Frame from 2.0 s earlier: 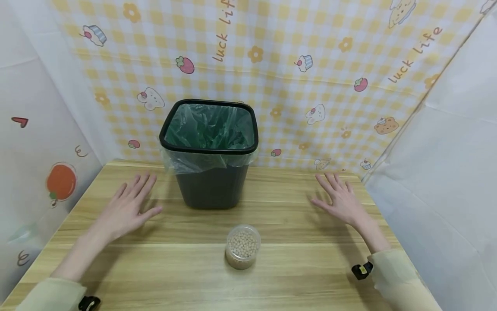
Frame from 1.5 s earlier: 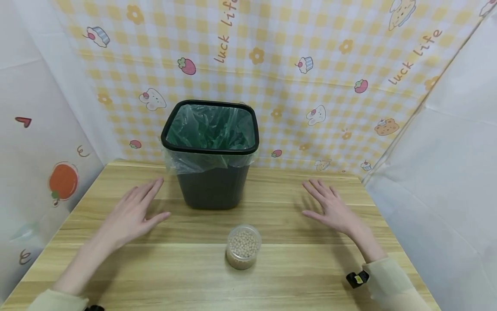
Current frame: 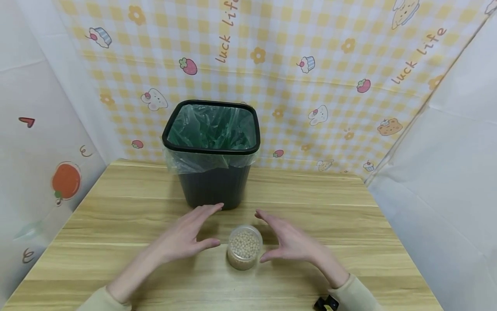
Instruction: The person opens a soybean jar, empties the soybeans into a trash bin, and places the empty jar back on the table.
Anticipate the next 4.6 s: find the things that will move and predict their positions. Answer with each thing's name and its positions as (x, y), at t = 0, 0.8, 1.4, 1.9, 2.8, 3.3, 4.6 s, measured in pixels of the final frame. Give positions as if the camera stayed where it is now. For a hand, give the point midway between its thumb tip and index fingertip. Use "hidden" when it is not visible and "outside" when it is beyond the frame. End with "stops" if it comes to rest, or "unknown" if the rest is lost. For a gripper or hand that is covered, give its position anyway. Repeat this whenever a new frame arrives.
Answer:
clear plastic jar: (244, 251) (245, 250) (245, 248) (248, 243) (258, 225) (259, 222) (256, 228)
clear round jar lid: (245, 242) (245, 241) (245, 242) (248, 237) (257, 221) (259, 216) (256, 224)
left hand: (218, 224) (244, 236) (250, 241) (251, 237) (259, 222) (259, 215) (262, 224)
right hand: (256, 236) (245, 246) (244, 246) (246, 242) (255, 227) (256, 223) (252, 230)

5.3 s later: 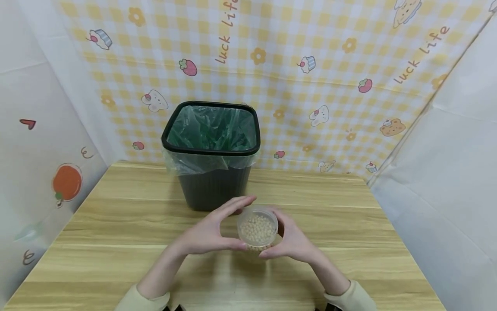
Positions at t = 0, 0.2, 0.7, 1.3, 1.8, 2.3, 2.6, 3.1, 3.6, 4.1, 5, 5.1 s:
clear plastic jar: (257, 232) (256, 250) (253, 239) (254, 227) (259, 227) (264, 225) (271, 224) (279, 224) (278, 226) (278, 226) (284, 215) (286, 214)
clear round jar lid: (258, 227) (256, 237) (252, 234) (252, 223) (244, 215) (222, 226) (219, 234) (213, 250) (203, 249) (203, 253) (200, 257) (200, 257)
left hand: (248, 222) (246, 229) (253, 234) (256, 221) (248, 213) (222, 225) (217, 234) (211, 247) (208, 244) (205, 251) (199, 230) (193, 219)
right hand: (256, 234) (255, 245) (251, 239) (249, 230) (253, 229) (262, 226) (269, 225) (276, 225) (276, 227) (275, 227) (281, 218) (283, 216)

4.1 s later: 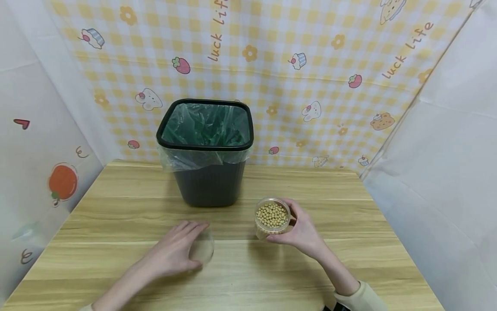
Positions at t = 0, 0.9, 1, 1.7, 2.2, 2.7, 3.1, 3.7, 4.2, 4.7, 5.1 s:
clear plastic jar: (272, 219) (277, 208) (279, 206) (295, 178) (298, 149) (290, 122) (268, 109) (240, 103) (228, 102) stops
left hand: (201, 245) (195, 225) (189, 214) (143, 144) (156, 134) (161, 137) stops
right hand: (269, 220) (275, 211) (277, 208) (293, 179) (296, 147) (287, 117) (263, 103) (234, 97) (221, 101) stops

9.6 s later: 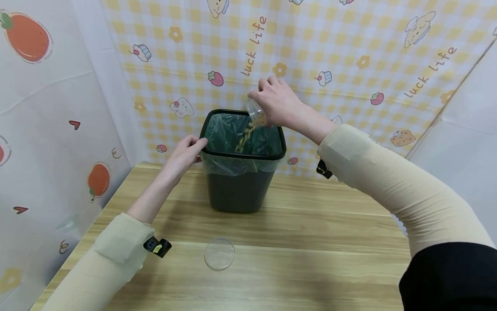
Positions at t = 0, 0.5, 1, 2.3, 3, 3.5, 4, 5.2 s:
clear plastic jar: (259, 111) (257, 111) (256, 111) (266, 104) (309, 114) (320, 136) (312, 173) (276, 242)
right hand: (254, 111) (251, 106) (250, 101) (260, 101) (306, 110) (318, 132) (310, 170) (276, 243)

